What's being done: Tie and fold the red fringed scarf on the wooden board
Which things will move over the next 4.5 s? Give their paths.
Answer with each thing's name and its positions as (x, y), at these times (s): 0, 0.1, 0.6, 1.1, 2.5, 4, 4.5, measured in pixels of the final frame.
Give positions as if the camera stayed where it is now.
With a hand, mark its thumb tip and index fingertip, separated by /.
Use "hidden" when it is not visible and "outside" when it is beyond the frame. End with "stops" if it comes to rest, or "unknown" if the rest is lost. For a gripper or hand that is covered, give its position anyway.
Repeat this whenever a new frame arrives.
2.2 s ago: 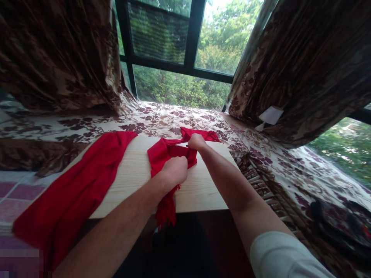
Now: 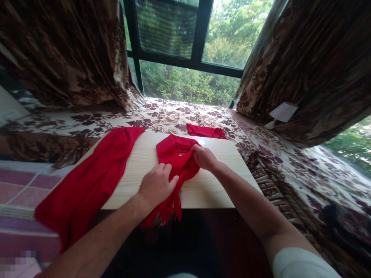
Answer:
left hand: (175, 176)/(170, 173) (179, 175)/(173, 171) (179, 167)/(179, 161) (142, 175)/(151, 165) (164, 182)/(161, 184) (177, 165)/(181, 163) (175, 157)/(182, 157)
right hand: (194, 152)/(191, 153) (196, 153)/(192, 153) (195, 154)/(194, 155) (196, 154)/(194, 153) (195, 161)/(193, 161) (189, 154)/(186, 154) (184, 155)/(186, 149)

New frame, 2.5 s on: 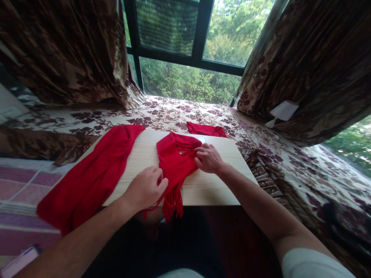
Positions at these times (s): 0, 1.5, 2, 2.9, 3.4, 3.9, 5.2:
left hand: (164, 180)/(162, 182) (177, 163)/(182, 161) (176, 155)/(182, 155) (168, 149)/(172, 146) (170, 166)/(172, 158) (170, 164)/(172, 160) (167, 183)/(169, 181)
right hand: (195, 159)/(194, 159) (189, 152)/(186, 152) (185, 153)/(186, 147) (177, 157)/(177, 155) (178, 153)/(179, 151) (180, 154)/(181, 152) (180, 157)/(178, 154)

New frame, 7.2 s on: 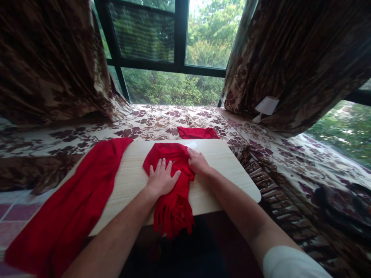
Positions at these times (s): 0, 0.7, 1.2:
left hand: (179, 172)/(171, 162) (160, 164)/(157, 153) (142, 162)/(141, 159)
right hand: (189, 160)/(185, 149) (182, 158)/(183, 147) (202, 154)/(199, 153)

